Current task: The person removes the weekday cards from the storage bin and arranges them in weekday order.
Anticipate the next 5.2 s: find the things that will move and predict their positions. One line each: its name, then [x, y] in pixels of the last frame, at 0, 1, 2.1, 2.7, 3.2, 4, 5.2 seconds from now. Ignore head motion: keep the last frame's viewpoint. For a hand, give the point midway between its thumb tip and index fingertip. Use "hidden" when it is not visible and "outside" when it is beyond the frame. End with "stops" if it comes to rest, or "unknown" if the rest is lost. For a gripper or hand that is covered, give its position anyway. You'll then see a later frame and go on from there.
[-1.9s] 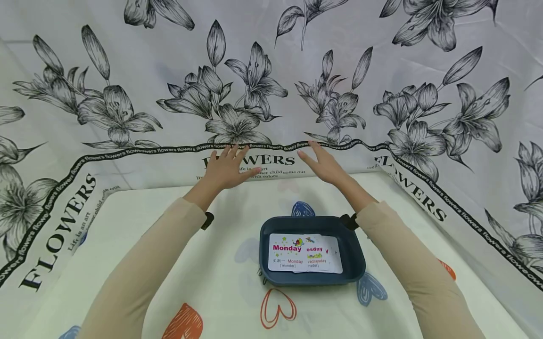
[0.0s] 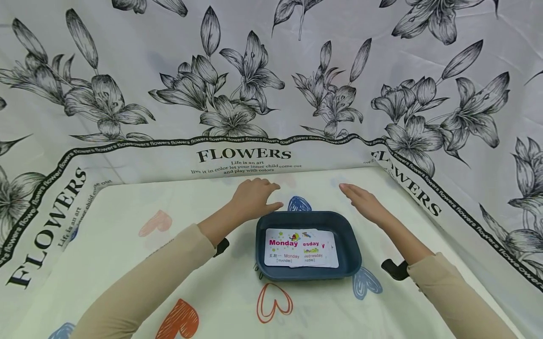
Monday flashcard: [285, 248] [285, 248] [287, 247] [285, 248] [284, 249] [285, 248] [265, 228]
left hand: [275, 197] [286, 218] [287, 248] [288, 253] [286, 254] [288, 249] [268, 226]
right hand: [338, 186] [342, 220] stops

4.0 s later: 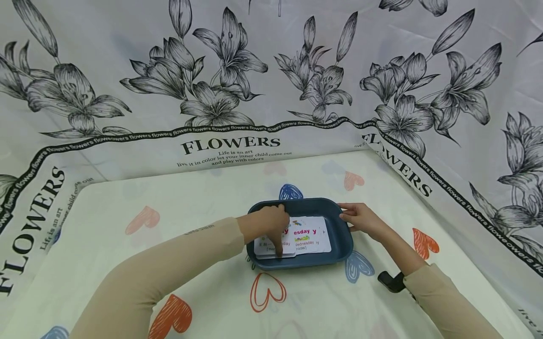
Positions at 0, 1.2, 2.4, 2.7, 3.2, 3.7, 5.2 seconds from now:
Monday flashcard: [275, 239] [251, 220] [208, 215] [210, 217] [215, 225] [216, 225] [219, 217]
left hand: [278, 240] [257, 218] [217, 215] [220, 218] [223, 226] [225, 225] [236, 203]

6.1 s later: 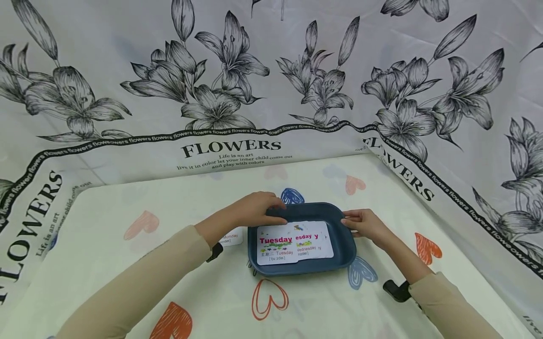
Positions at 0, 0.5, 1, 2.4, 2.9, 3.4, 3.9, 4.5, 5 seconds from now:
Tuesday flashcard: [277, 246] [277, 246] [277, 246] [277, 244] [279, 237] [280, 238] [269, 232] [234, 228] [193, 232]
left hand: [280, 218] [288, 227] [294, 234] [283, 245] [288, 237] [288, 237] [278, 232] [243, 228] [201, 233]

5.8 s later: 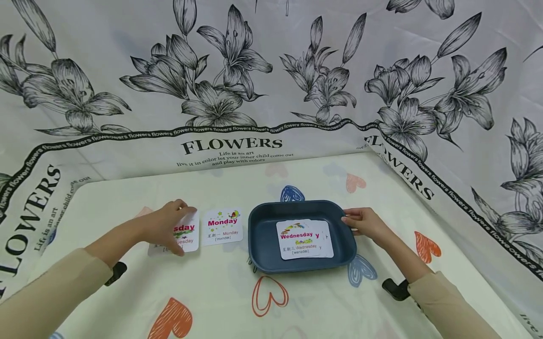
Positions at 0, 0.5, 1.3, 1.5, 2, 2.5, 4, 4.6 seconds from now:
left hand: [185, 233] [187, 232] [186, 231] [185, 231] [189, 228] [201, 212] [293, 203] [304, 214]

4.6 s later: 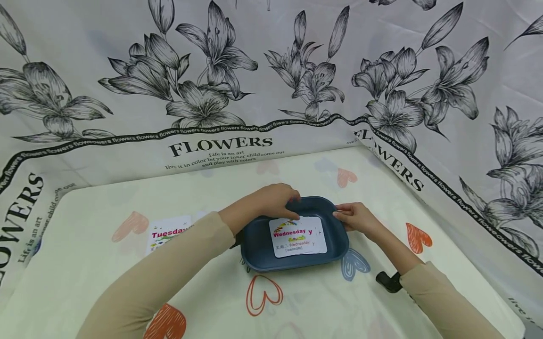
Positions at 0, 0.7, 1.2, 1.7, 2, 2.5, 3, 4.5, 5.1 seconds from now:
Wednesday flashcard: [291, 236] [291, 236] [291, 236] [294, 237] [295, 238] [293, 240] [295, 239] [287, 229] [254, 225]
left hand: [294, 211] [293, 226] [291, 235] [294, 239] [294, 239] [294, 240] [293, 241] [287, 229] [255, 226]

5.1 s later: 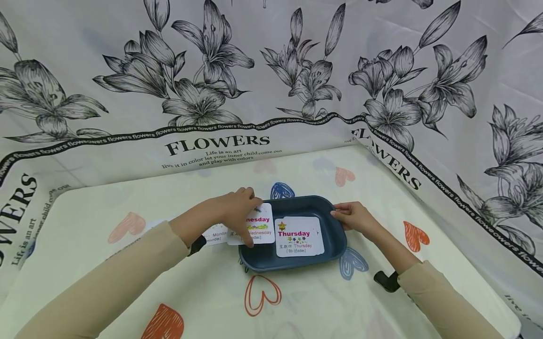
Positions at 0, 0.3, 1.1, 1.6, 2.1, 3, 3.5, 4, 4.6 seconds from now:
Wednesday flashcard: [251, 224] [231, 224] [176, 232] [130, 237] [110, 242] [112, 249] [112, 252] [105, 250] [105, 250]
left hand: [252, 224] [233, 224] [178, 233] [134, 237] [116, 243] [114, 252] [114, 253] [137, 228] [197, 213]

